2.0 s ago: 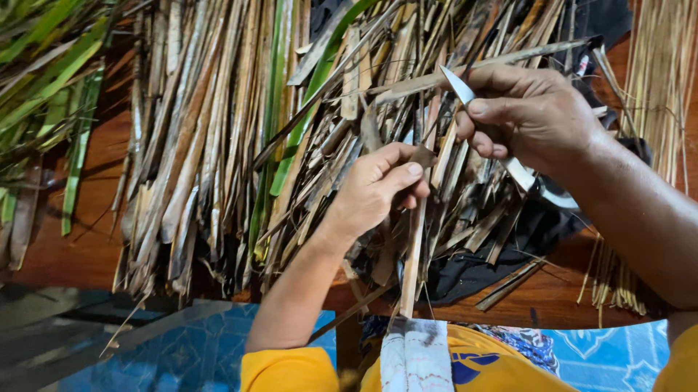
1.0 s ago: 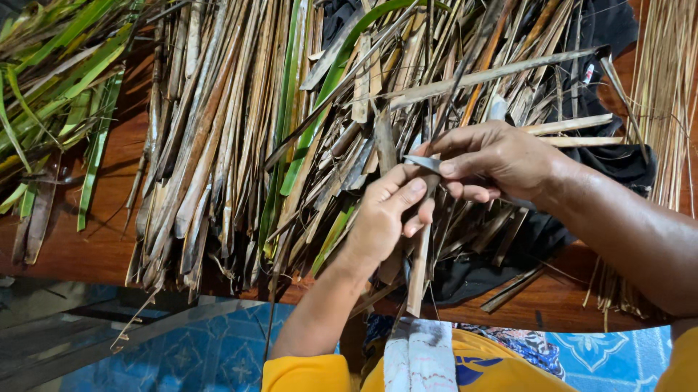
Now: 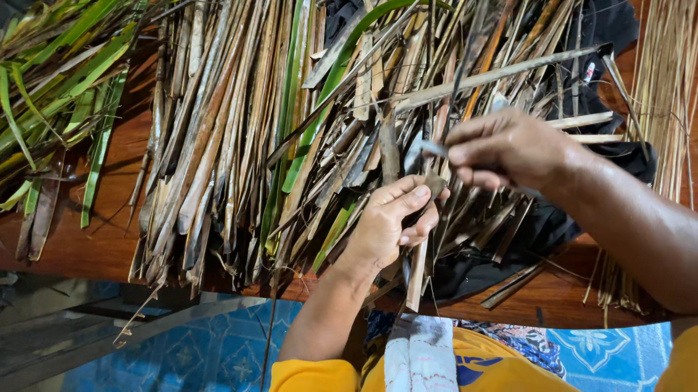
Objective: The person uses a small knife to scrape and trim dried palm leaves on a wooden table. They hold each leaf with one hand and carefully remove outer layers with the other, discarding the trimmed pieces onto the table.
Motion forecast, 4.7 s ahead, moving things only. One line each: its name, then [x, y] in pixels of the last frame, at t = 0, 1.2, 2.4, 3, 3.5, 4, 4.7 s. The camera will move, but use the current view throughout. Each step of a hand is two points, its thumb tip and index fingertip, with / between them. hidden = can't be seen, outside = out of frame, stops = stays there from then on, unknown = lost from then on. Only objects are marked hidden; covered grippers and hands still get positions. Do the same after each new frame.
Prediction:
small knife: [480, 168] [467, 193] [473, 188] [468, 195] [497, 139] [461, 199] [569, 84]
dried palm leaf with thin midrib: [434, 177] [418, 190] [422, 197] [424, 196] [424, 191] [414, 196] [413, 209]
left hand: [428, 192]/[446, 194] [412, 203]/[421, 203] [417, 217]/[421, 210] [422, 216]/[426, 211] [410, 239]/[419, 232] [409, 215]/[420, 214] [382, 234]/[399, 233]
right hand: [454, 157]/[443, 164] [446, 187]/[416, 173] [453, 180]/[431, 179] [449, 185]/[421, 180] [467, 116]/[462, 127] [438, 192]/[410, 177] [546, 48]/[539, 27]

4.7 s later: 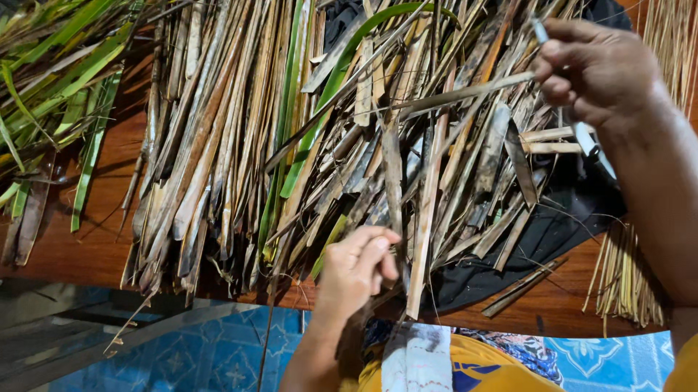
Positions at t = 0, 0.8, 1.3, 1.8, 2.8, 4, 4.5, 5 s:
small knife: [567, 93] [500, 154] [494, 174] [566, 108] [469, 209] [538, 121] [501, 160] [477, 201]
dried palm leaf with thin midrib: [412, 216] [392, 188] [433, 196] [420, 233] [422, 201] [417, 212] [422, 201] [418, 203]
left hand: [381, 241]/[399, 240] [379, 213]/[394, 215] [429, 220]/[444, 229] [396, 249]/[415, 259] [413, 213]/[428, 226] [398, 231]/[409, 233] [410, 227]/[418, 220] [410, 225]/[411, 214]
right hand: [545, 57]/[538, 36] [476, 149]/[461, 129] [461, 155]/[437, 155] [546, 63]/[517, 53] [443, 197]/[412, 191] [513, 84]/[483, 75] [468, 133]/[448, 136] [448, 182]/[427, 187]

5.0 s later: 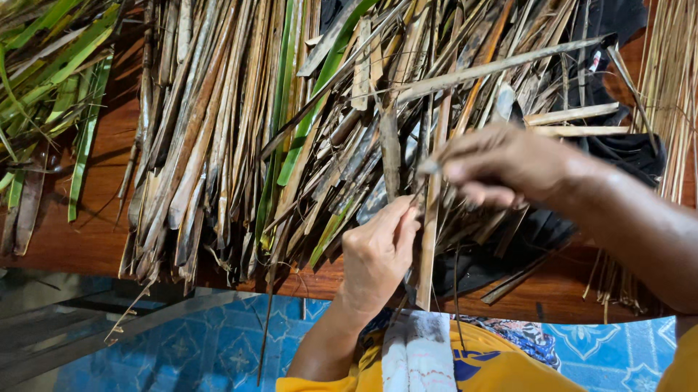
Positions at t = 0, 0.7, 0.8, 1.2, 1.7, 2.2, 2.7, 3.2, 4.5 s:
small knife: [480, 186] [486, 180] [488, 178] [488, 165] [543, 124] [507, 157] [489, 174] [499, 154] [475, 192]
dried palm leaf with thin midrib: [420, 189] [424, 180] [426, 181] [420, 186] [432, 190] [428, 206] [429, 186] [439, 190] [421, 189]
left hand: [412, 212]/[413, 200] [411, 194]/[415, 192] [412, 194]/[414, 195] [408, 201]/[417, 200] [416, 211]/[422, 212] [412, 227]/[418, 232] [420, 206]/[426, 197] [427, 213]/[436, 211] [417, 204]/[416, 202]
right hand: [451, 167]/[429, 172] [449, 166]/[424, 153] [452, 158]/[429, 153] [457, 140]/[432, 130] [503, 77]/[480, 79] [467, 133]/[453, 138] [454, 154]/[445, 164] [468, 124]/[450, 130] [442, 181]/[424, 186]

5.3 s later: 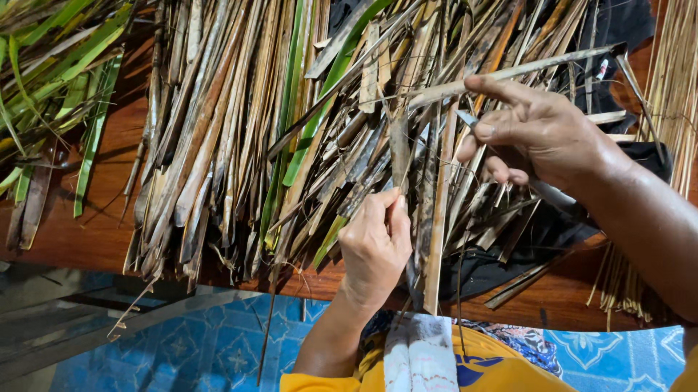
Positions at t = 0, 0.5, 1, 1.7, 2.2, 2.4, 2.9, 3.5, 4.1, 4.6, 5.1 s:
small knife: [515, 166] [498, 188] [491, 201] [502, 189] [489, 208] [501, 188] [545, 135] [532, 152] [562, 147] [528, 169] [533, 166]
dried palm leaf with thin midrib: [406, 176] [428, 182] [425, 184] [439, 186] [434, 192] [439, 189] [441, 200] [425, 193] [432, 199] [449, 195] [437, 183]
left hand: [399, 200]/[397, 194] [420, 200]/[419, 196] [418, 202]/[421, 200] [430, 206]/[433, 210] [427, 206]/[428, 209] [430, 209]/[432, 211] [424, 223]/[427, 227] [412, 214]/[413, 208] [417, 220]/[425, 223] [433, 219]/[445, 212] [423, 205]/[430, 205]
right hand: [480, 132]/[458, 88] [458, 164]/[427, 152] [452, 178]/[420, 162] [462, 161]/[437, 157] [451, 183]/[428, 184] [457, 163]/[438, 171] [513, 79]/[493, 87] [492, 105]/[469, 108] [514, 101]/[505, 100] [485, 132]/[490, 150] [490, 120]/[467, 118]

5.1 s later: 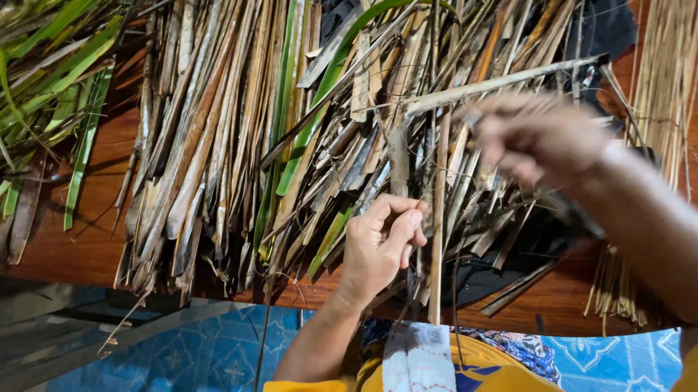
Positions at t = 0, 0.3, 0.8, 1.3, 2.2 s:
small knife: [523, 172] [482, 212] [613, 99] [577, 135] [497, 213]
dried palm leaf with thin midrib: [430, 191] [432, 198] [425, 228] [397, 159] [440, 194]
left hand: [416, 213]/[423, 212] [420, 207]/[421, 210] [397, 250]/[406, 251] [371, 178]/[382, 179] [426, 210]/[439, 206]
right hand: [480, 127]/[458, 125] [447, 187]/[424, 186] [618, 22]/[613, 29] [594, 26]/[570, 9] [472, 192]/[440, 188]

